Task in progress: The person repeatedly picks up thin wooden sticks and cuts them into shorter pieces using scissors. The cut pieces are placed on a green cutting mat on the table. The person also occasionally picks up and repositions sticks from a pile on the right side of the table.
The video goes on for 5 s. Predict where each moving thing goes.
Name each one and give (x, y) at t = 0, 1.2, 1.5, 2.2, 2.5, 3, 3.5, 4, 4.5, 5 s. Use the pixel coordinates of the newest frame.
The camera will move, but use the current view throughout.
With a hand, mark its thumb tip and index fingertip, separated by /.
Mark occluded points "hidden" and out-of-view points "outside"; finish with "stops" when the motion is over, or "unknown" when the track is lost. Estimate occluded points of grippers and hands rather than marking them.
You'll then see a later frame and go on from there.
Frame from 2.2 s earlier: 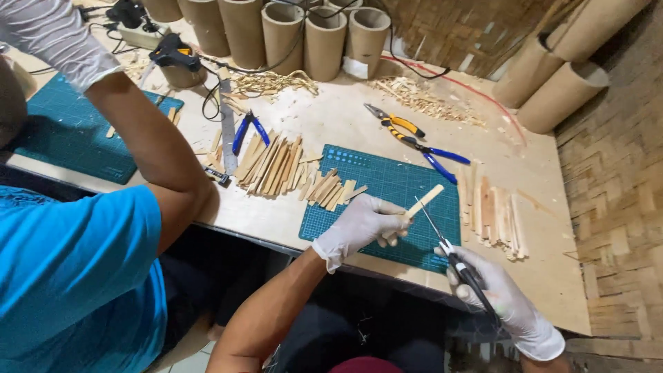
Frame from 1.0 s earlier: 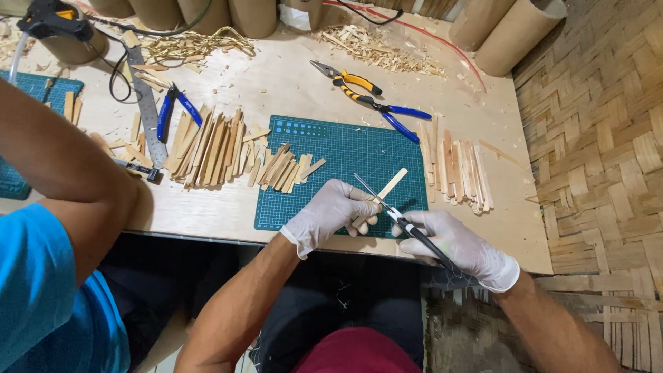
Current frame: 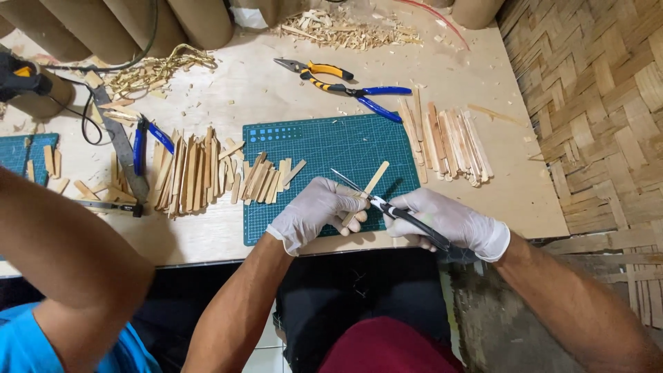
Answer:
black and white scissors: (382, 205) (386, 186) stops
flat wooden craft stick: (368, 190) (305, 180) (312, 177) (339, 156) (339, 155) (337, 152) (333, 155) (338, 153) stops
left hand: (366, 204)/(365, 201) (319, 184)/(310, 179) (329, 180)/(319, 178) (351, 164)/(340, 160) (349, 162)/(337, 159) (349, 159)/(334, 159) (347, 157)/(331, 162) (343, 162)/(342, 156) (345, 168)/(342, 160) (343, 169)/(343, 163)
right hand: (391, 234)/(398, 232) (309, 146)/(314, 150) (325, 139)/(313, 131) (347, 148)/(342, 147) (345, 148)/(339, 149) (347, 147)/(337, 147) (334, 159)/(338, 151) (337, 157)/(341, 151) (342, 164)/(340, 156) (345, 164)/(341, 156)

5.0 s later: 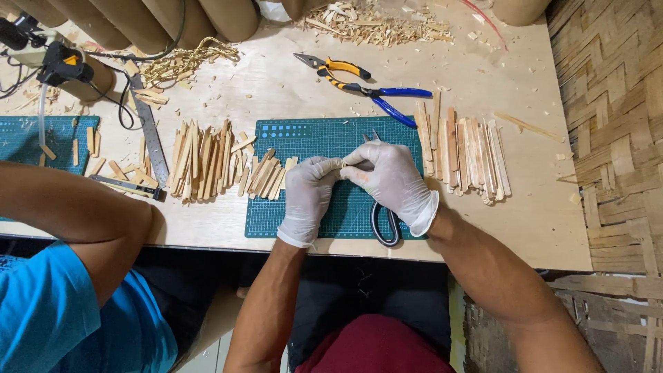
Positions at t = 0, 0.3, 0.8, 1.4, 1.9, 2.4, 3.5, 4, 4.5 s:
black and white scissors: (383, 208) (383, 208) (383, 208) (383, 208) (383, 208) (383, 208) (383, 208) (377, 189) (402, 199)
flat wooden craft stick: (342, 164) (332, 160) (311, 152) (332, 148) (334, 140) (336, 140) (344, 152) (335, 155) (336, 165)
left hand: (347, 174)/(347, 169) (343, 168)/(338, 161) (321, 156)/(310, 147) (347, 158)/(335, 148) (340, 148)/(333, 139) (348, 150)/(338, 140) (353, 161)/(352, 152) (337, 161)/(343, 152) (337, 173)/(352, 168)
right hand: (347, 171)/(343, 162) (348, 166)/(345, 155) (335, 170)/(331, 158) (338, 156)/(339, 151) (346, 150)/(348, 139) (339, 139)/(335, 127) (346, 158)/(348, 138) (382, 225)/(405, 175) (455, 243)/(398, 192)

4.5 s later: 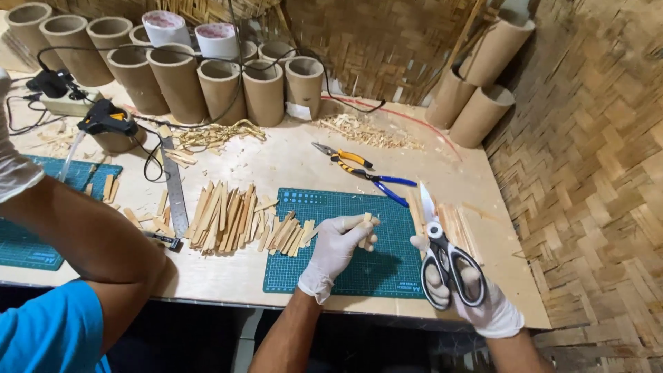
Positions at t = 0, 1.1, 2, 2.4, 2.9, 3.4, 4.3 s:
black and white scissors: (437, 234) (413, 239) (371, 236) (338, 246) (339, 244) (355, 223) (367, 204)
flat wooden craft stick: (367, 220) (386, 237) (340, 238) (315, 255) (316, 255) (323, 240) (297, 218)
left hand: (369, 225)/(378, 223) (385, 243)/(389, 236) (348, 243)/(350, 243) (327, 251)/(331, 248) (325, 255)/(330, 251) (328, 247)/(332, 238) (301, 229)/(300, 223)
right hand: (472, 270)/(416, 242) (427, 275)/(409, 244) (391, 265)/(373, 242) (367, 272)/(353, 251) (357, 274)/(353, 259) (355, 242)/(355, 233) (357, 230)/(354, 223)

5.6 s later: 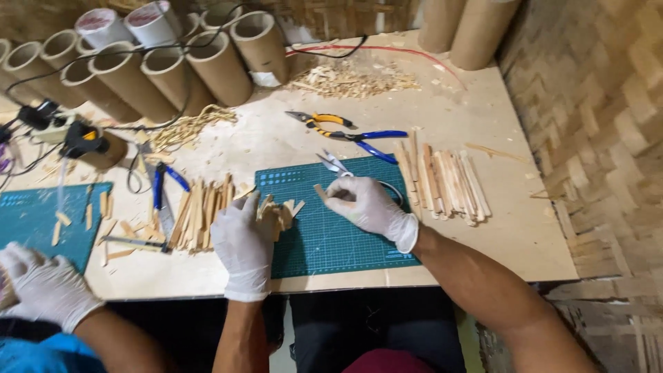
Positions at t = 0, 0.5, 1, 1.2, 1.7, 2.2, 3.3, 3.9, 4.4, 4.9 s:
short wooden stick piece: (321, 193) (327, 180) (327, 183) (327, 182) (330, 182) (337, 191) (335, 188) hidden hidden hidden
flat wooden craft stick: hidden hidden (471, 179) (472, 178) (489, 171) (412, 138) (332, 177) (311, 176) (321, 183) (328, 188)
left hand: (277, 213)/(264, 195) (336, 181)/(332, 175) (333, 180)/(331, 176) (334, 182)/(332, 180) (329, 183)/(333, 184) (343, 195)/(340, 188) (343, 198)/(338, 189) (328, 191)/(324, 185) (326, 189)/(327, 186) (336, 199)/(332, 193)
right hand: (327, 203)/(325, 196) (344, 191)/(341, 181) (415, 167)/(415, 160) (446, 164)/(447, 159) (483, 150)/(492, 147) (424, 124)/(435, 106) (330, 175)/(326, 165) (324, 194)/(325, 186) (327, 195)/(331, 190) (331, 198)/(337, 192)

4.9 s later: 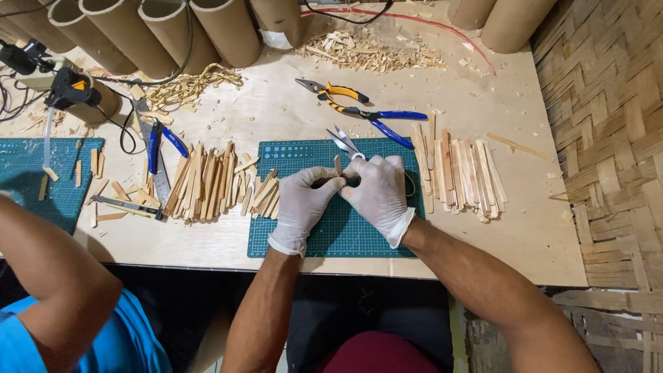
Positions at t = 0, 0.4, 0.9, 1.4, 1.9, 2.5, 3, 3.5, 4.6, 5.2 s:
black and white scissors: (357, 157) (357, 157) (357, 157) (357, 157) (365, 163) (427, 157) (414, 238) (396, 240) (376, 224) (377, 224)
flat wooden craft stick: (339, 172) (339, 169) (341, 171) (337, 180) (311, 195) (324, 200) (349, 201) stops
left hand: (345, 183)/(341, 177) (342, 181)/(339, 176) (345, 180)/(339, 178) (352, 203)/(353, 193) (327, 199)/(331, 195) (330, 216)/(333, 209) (349, 217)/(353, 212) stops
right hand: (339, 182)/(346, 176) (345, 182)/(344, 168) (336, 176)/(339, 173) (345, 188)/(345, 182) (370, 200)/(393, 181) (416, 214)/(412, 193) (412, 292)/(408, 254) (397, 281)/(396, 247) (374, 258)/(373, 242) (378, 258)/(374, 246)

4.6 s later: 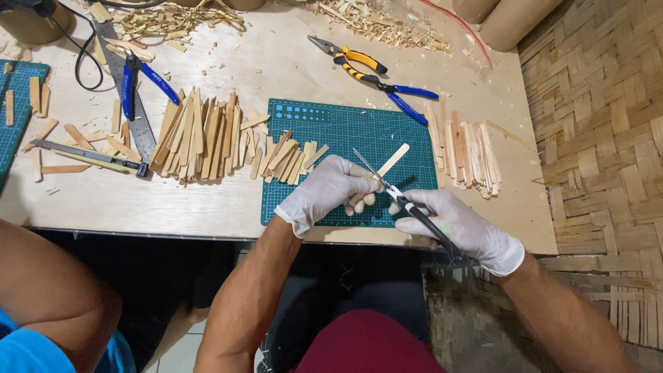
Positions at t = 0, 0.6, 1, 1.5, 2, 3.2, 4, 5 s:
black and white scissors: (397, 195) (396, 195) (391, 192) (390, 195) (401, 169) (385, 161) stops
flat wooden craft stick: (384, 169) (383, 169) (381, 173) (382, 175) (366, 192) (373, 176) (368, 167) (369, 163)
short rounded wooden stick offcut: hidden hidden hidden hidden (322, 66) (318, 57) (402, 156) (388, 159)
left hand: (378, 186)/(378, 182) (378, 184)/(377, 183) (377, 187)/(375, 187) (377, 188)/(377, 191) (378, 186)/(379, 188) (368, 181)/(374, 173) (375, 174)/(368, 168) (380, 174)/(365, 165)
right hand: (399, 227)/(393, 212) (401, 227)/(393, 217) (394, 219)/(397, 221) (396, 224)/(396, 224) (397, 195)/(412, 178) (320, 53)/(320, 49) (396, 147)/(388, 141) (382, 162)/(374, 156)

